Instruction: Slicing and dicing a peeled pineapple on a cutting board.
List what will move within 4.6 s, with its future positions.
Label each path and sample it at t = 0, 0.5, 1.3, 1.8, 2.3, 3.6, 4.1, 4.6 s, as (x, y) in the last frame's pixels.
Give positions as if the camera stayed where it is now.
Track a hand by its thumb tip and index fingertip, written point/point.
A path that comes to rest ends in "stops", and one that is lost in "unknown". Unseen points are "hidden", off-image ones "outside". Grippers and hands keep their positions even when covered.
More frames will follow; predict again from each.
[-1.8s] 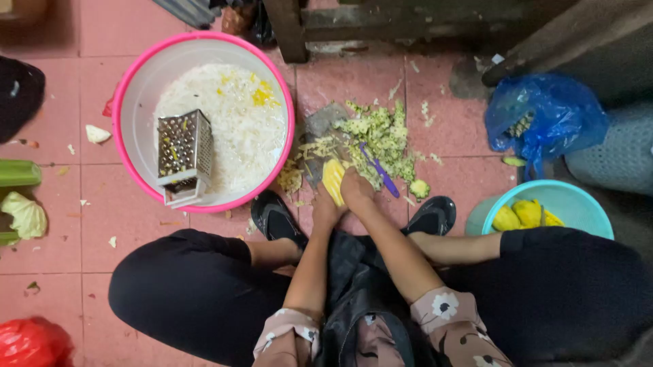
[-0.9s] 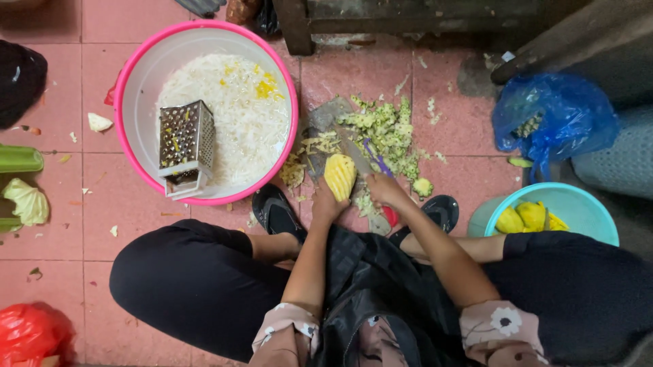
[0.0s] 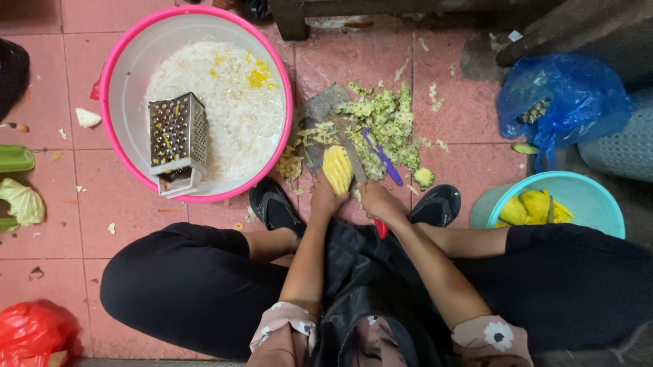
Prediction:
red-handled knife: (363, 186) (352, 174) (363, 183) (358, 197) (351, 187) (351, 162) (355, 195) (348, 190)
left hand: (347, 196)/(321, 173) (349, 194)/(323, 174) (330, 172)/(323, 173) (339, 173)/(326, 171) (338, 179)/(326, 178) (339, 193)/(307, 171) (340, 190)/(315, 174) (337, 192)/(314, 173)
right hand: (364, 186)/(366, 197) (348, 166)/(347, 178) (360, 185)/(369, 184) (360, 204)/(365, 204) (359, 192)/(358, 192) (346, 161)/(354, 161) (354, 202)/(364, 200) (348, 193)/(355, 195)

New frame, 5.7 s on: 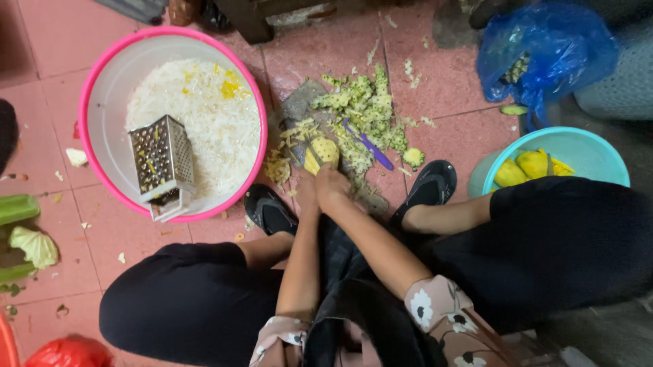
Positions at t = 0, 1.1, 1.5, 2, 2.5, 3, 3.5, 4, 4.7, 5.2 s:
peeled yellow pineapple: (321, 157) (324, 160) (327, 163) (328, 164) stops
red-handled knife: (323, 169) (337, 173) (338, 173) (342, 166) (356, 186) (357, 185) (345, 173) (341, 165) (353, 180) (351, 182)
left hand: (310, 179)/(304, 175) (332, 184)/(308, 174) (314, 180)/(309, 175) (321, 181)/(314, 177) (345, 193)/(315, 181) stops
right hand: (331, 172)/(330, 174) (340, 174)/(341, 174) (342, 171)/(342, 173) (340, 171)/(343, 171) (354, 187)/(359, 206) (355, 183)/(359, 199) (342, 171)/(348, 181) (339, 158)/(339, 172) (350, 181)/(358, 187) (350, 181)/(358, 188)

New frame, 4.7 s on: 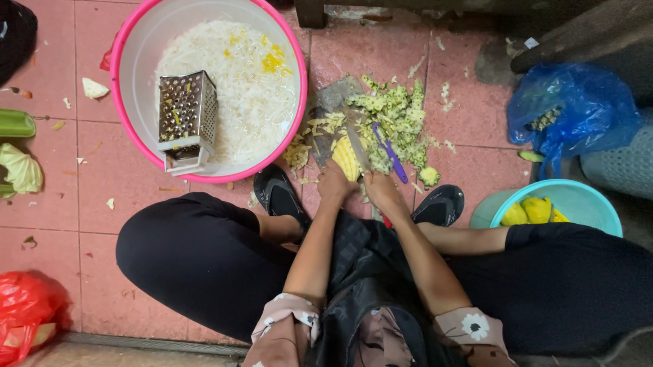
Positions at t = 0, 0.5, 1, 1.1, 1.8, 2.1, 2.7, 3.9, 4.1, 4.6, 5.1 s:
red-handled knife: (368, 173) (367, 174) (364, 169) (362, 166) (368, 158) (372, 171) (367, 171) (396, 167) (369, 184) (368, 187) (354, 171)
left hand: (357, 187)/(330, 167) (359, 184)/(332, 169) (360, 185)/(333, 169) (360, 183)/(333, 169) (355, 185)/(333, 166) (354, 188)/(331, 163) (355, 189)/(332, 163) (352, 180)/(333, 166) (354, 179)/(334, 167) (354, 176)/(334, 166) (353, 173)/(332, 165)
right hand: (367, 173)/(371, 182) (367, 173)/(371, 183) (363, 169)/(367, 180) (361, 166)/(366, 176) (367, 147)/(364, 163) (373, 167)/(375, 180) (366, 170)/(374, 180) (388, 172)/(395, 177) (366, 187)/(376, 192) (367, 194)/(374, 195) (357, 176)/(357, 178)

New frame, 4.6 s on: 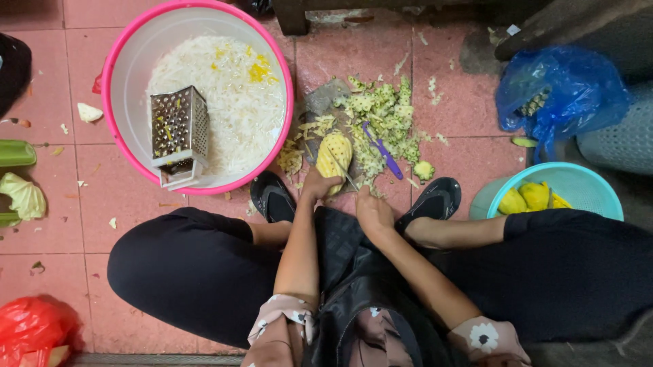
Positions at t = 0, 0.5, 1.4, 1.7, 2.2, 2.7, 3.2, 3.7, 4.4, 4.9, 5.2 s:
red-handled knife: (359, 191) (345, 175) (343, 170) (350, 168) (355, 175) (354, 177) (346, 167) (359, 158) (357, 180) (355, 170) (350, 169)
right hand: (358, 197)/(366, 198) (348, 180)/(349, 182) (345, 173)/(348, 173) (346, 172)/(354, 176) (354, 177)/(360, 186) (353, 179)/(358, 188) (343, 167)/(349, 176) (352, 154)/(358, 170) (357, 180)/(362, 189) (350, 169)/(358, 178) (342, 165)/(346, 177)

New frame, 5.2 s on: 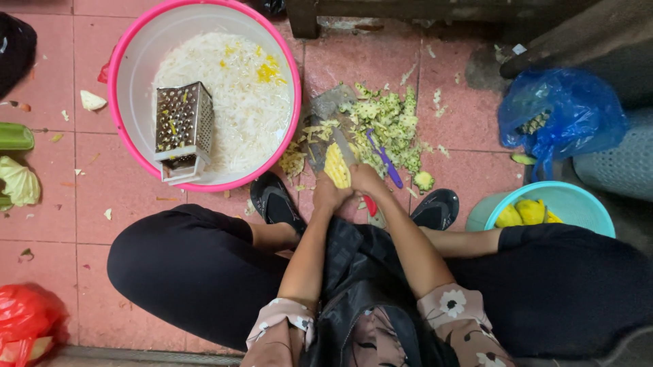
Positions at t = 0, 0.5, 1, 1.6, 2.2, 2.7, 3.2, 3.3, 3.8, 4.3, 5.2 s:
red-handled knife: (356, 173) (371, 180) (368, 188) (361, 183) (351, 162) (375, 175) (375, 178) (375, 176) (363, 161) (375, 171) (364, 177)
right hand: (349, 169)/(351, 182) (367, 181)/(377, 185) (364, 189)/(374, 192) (366, 190)/(368, 192) (354, 162)/(354, 164) (372, 171)/(376, 184) (371, 177)/(371, 189) (370, 170)/(370, 186) (362, 153)/(358, 165) (371, 169)/(373, 187) (365, 173)/(364, 183)

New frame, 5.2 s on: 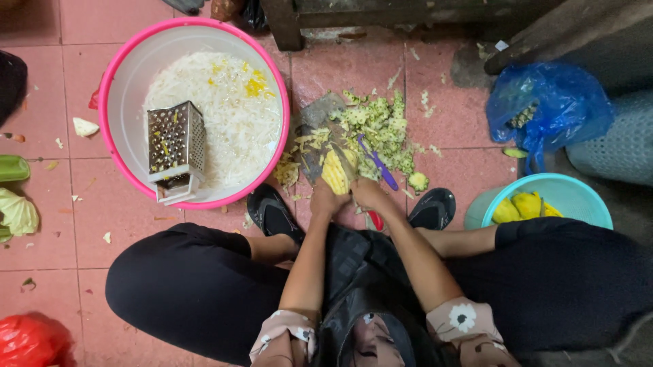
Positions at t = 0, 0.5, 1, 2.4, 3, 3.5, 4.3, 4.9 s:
red-handled knife: (356, 185) (361, 190) (368, 195) (373, 213) (372, 213) (370, 213) (386, 174) (381, 194)
right hand: (356, 181)/(356, 190) (360, 186)/(363, 200) (364, 193)/(366, 205) (370, 216)/(382, 220) (369, 216)/(380, 217) (366, 216)/(374, 221) (384, 179)/(395, 180) (379, 197)/(388, 197)

